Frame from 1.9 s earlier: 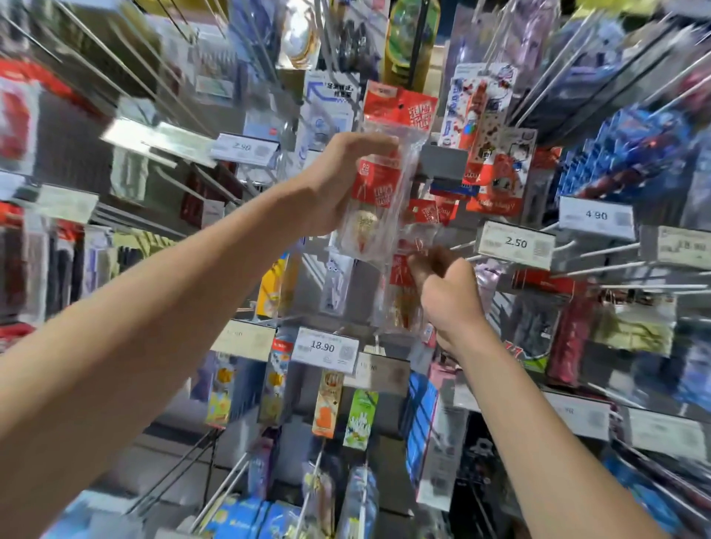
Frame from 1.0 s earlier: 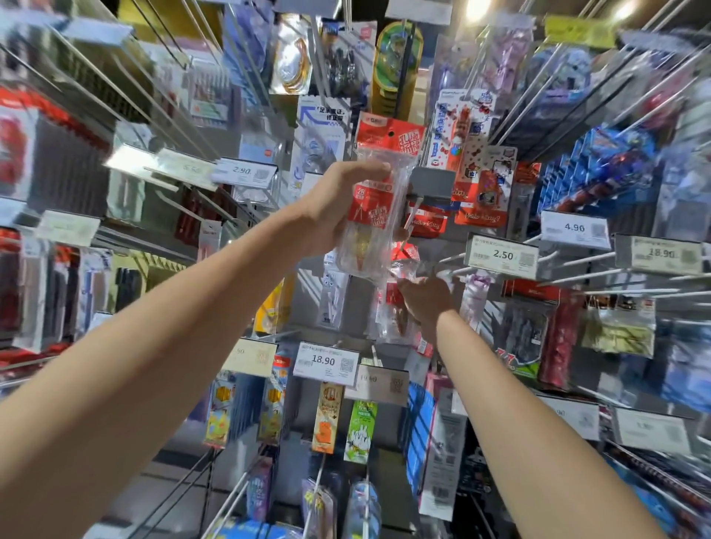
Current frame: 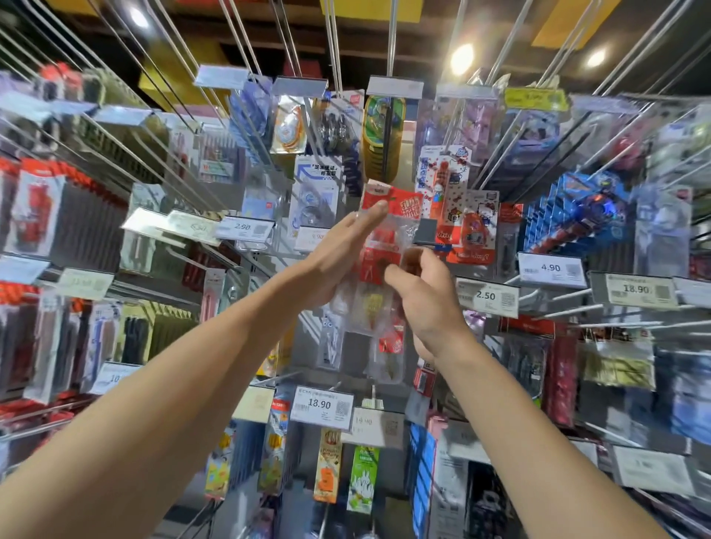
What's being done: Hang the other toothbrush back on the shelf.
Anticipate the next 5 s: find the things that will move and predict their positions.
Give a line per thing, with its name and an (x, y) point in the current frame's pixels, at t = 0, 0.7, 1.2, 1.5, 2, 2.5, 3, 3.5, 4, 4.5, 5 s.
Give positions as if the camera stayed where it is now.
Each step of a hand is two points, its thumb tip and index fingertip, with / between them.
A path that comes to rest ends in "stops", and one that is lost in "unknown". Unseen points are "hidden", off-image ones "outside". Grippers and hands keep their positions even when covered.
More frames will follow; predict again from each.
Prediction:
clear packet with red header: (371, 291) (399, 334) (394, 325) (393, 327) (393, 333) (386, 334) hidden hidden hidden hidden hidden
clear packet with red header: (386, 228) (372, 238) (369, 243) (370, 242) (369, 246) (370, 248) (379, 252) (394, 332) (393, 328) (391, 333) (387, 325)
16.90 price tag holder: (425, 231) (425, 231) (425, 231) (425, 231) (425, 231) (425, 231) (425, 231) (407, 231) (408, 232) (408, 232) (401, 257)
left hand: (395, 202)/(393, 225) (374, 214)/(388, 236) (370, 215)/(383, 239) (370, 216)/(385, 237) (371, 219)/(387, 237) (367, 222)/(381, 231) (375, 221)/(384, 231) (380, 203)/(386, 218) (379, 200)/(384, 221) (385, 208)/(392, 223) (382, 351)/(383, 336)
right hand: (383, 265)/(389, 259) (410, 331)/(407, 327) (404, 319)/(401, 318) (405, 319)/(401, 320) (402, 320)/(400, 317) (400, 324)/(399, 333) (381, 279)/(384, 285) (402, 360)/(398, 359) (399, 349)/(396, 351) (396, 343)/(404, 355) (416, 380)/(421, 368)

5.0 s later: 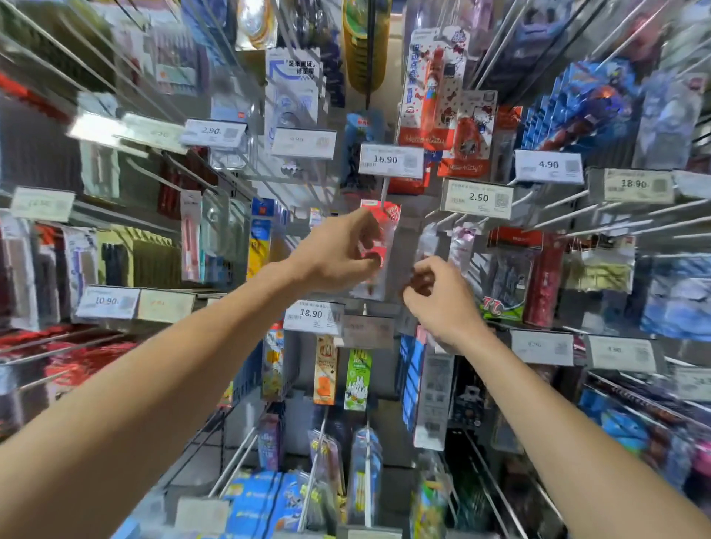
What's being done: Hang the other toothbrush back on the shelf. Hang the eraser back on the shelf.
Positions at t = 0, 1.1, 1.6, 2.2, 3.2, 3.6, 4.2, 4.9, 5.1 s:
left hand: (371, 261)/(372, 247) (498, 187)/(486, 207) unknown
right hand: (405, 290)/(410, 278) (592, 205)/(587, 219) unknown

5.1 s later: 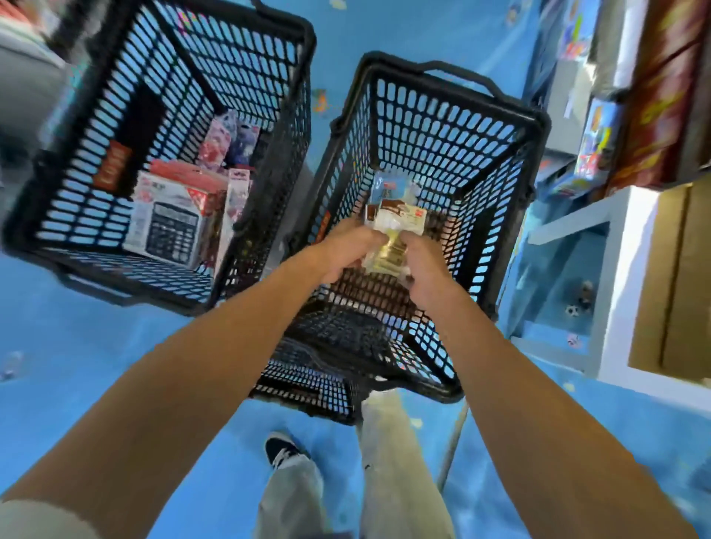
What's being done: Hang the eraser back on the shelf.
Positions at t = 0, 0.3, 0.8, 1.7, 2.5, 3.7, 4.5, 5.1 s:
cream eraser packet: (393, 237) (334, 292) (65, 529) hidden hidden hidden hidden hidden
left hand: (385, 244)/(383, 240) (322, 307)/(319, 287) outside/(57, 538) unknown
right hand: (398, 240)/(392, 239) (342, 302)/(330, 303) outside unknown

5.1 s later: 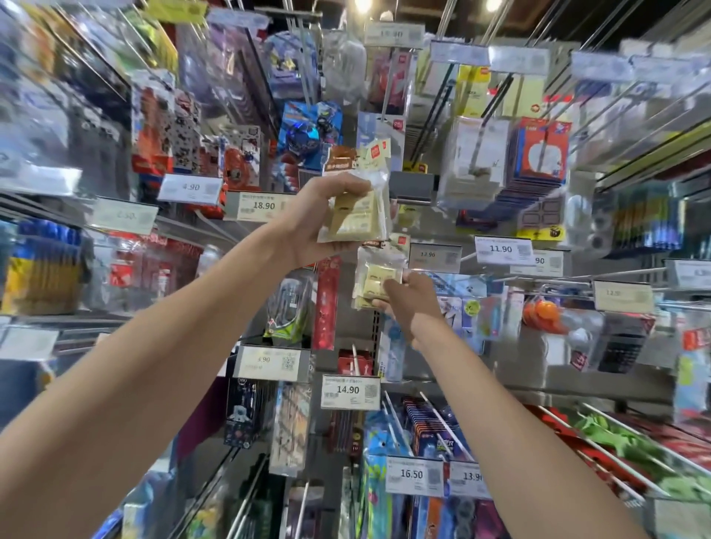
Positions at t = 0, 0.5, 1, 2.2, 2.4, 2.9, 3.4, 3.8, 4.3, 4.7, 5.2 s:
cream eraser packet: (380, 273) (378, 283) (362, 289) hidden hidden hidden hidden hidden hidden hidden hidden
cream eraser packet: (358, 198) (372, 207) (369, 206) (392, 264) (390, 264) (387, 269) (369, 280) (369, 280) hidden hidden hidden
cream eraser packet: (358, 198) (365, 216) (367, 213) (357, 210) (358, 210) (360, 214) (362, 214) (364, 211) (397, 277) (386, 262) (377, 277)
cream eraser packet: (358, 194) (364, 217) (366, 214) (356, 211) (356, 211) (358, 214) (361, 215) (363, 208) (354, 214) stops
left hand: (367, 194)/(376, 197) (377, 224)/(367, 214) (379, 224)/(375, 212) (352, 176)/(363, 207) (352, 177)/(361, 209) (353, 178)/(359, 208) (362, 180)/(362, 213) (364, 179)/(373, 212) (317, 157)/(359, 212) (319, 160)/(362, 215) (329, 166)/(372, 215)
right hand: (387, 284)/(387, 282) (388, 297)/(393, 307) (353, 250)/(373, 250) (383, 266)/(406, 270) (376, 270)/(400, 276) (378, 281)/(394, 284) (388, 290)/(388, 294) (358, 236)/(376, 253) (411, 284)/(422, 302) (390, 261)/(398, 277) (387, 287)/(393, 295)

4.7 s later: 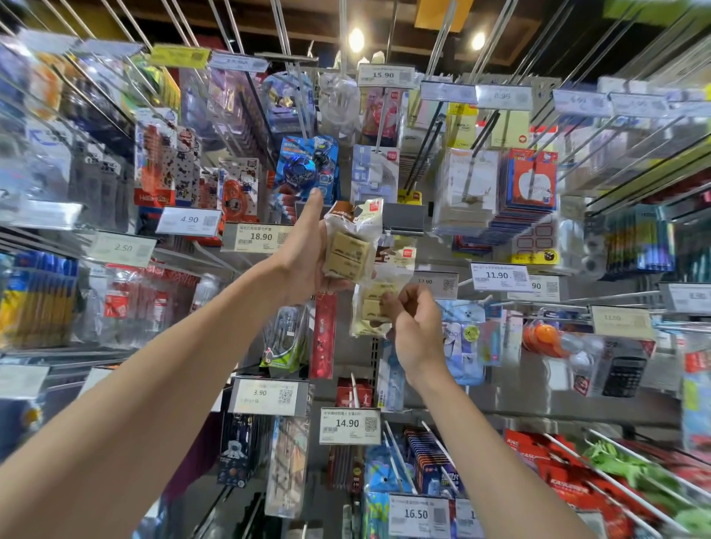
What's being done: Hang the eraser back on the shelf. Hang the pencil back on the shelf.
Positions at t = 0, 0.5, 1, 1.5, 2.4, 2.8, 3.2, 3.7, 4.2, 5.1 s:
cream eraser packet: (383, 291) (375, 306) (366, 316) (366, 316) hidden hidden hidden hidden hidden hidden
cream eraser packet: (351, 244) (353, 245) (357, 244) (371, 258) (375, 302) (375, 304) (375, 304) (375, 304) (375, 304) hidden
4.50 price tag holder: (402, 218) (402, 218) (402, 218) (402, 218) (390, 218) (390, 217) (383, 242) (383, 242) (383, 242) hidden
left hand: (316, 193)/(359, 245) (326, 198)/(368, 245) (350, 248)/(358, 252) (359, 232)/(374, 244) (353, 215)/(379, 235) (370, 234)/(378, 242) (372, 368)/(375, 366) (425, 418)/(422, 399) outside/(634, 494) unknown
right hand: (387, 290)/(396, 305) (385, 315)/(391, 323) (388, 270)/(381, 306) (370, 292)/(363, 277) (379, 319)/(375, 322) (390, 348)/(389, 352) (401, 393)/(410, 381) (466, 435)/(470, 413) outside unknown

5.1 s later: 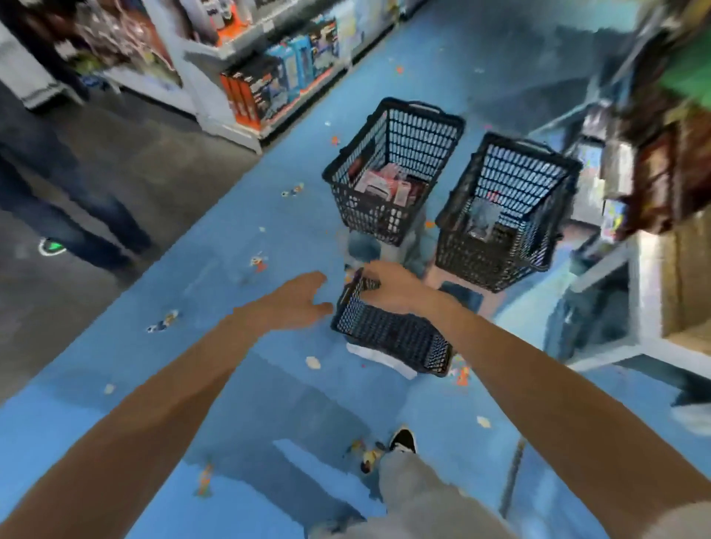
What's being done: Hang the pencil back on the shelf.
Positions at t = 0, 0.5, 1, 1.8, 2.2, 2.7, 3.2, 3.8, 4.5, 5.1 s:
blue cartoon stationery packs: (483, 218) (483, 218) (483, 218) (487, 216) (482, 220) (497, 205) (480, 197) (371, 333) outside hidden
left hand: (328, 306)/(322, 281) (462, 208)/(453, 197) (511, 172)/(508, 168) (479, 224)/(472, 222) (483, 230)/(476, 229) (504, 211)/(493, 211) (483, 206)/(479, 202) (392, 346)/(377, 327) outside unknown
right hand: (361, 294)/(363, 285) (503, 208)/(510, 199) (547, 185)/(554, 187) (491, 226)/(495, 224) (490, 225)/(488, 230) (501, 209)/(500, 216) (482, 196)/(492, 209) (376, 326)/(382, 328) outside unknown

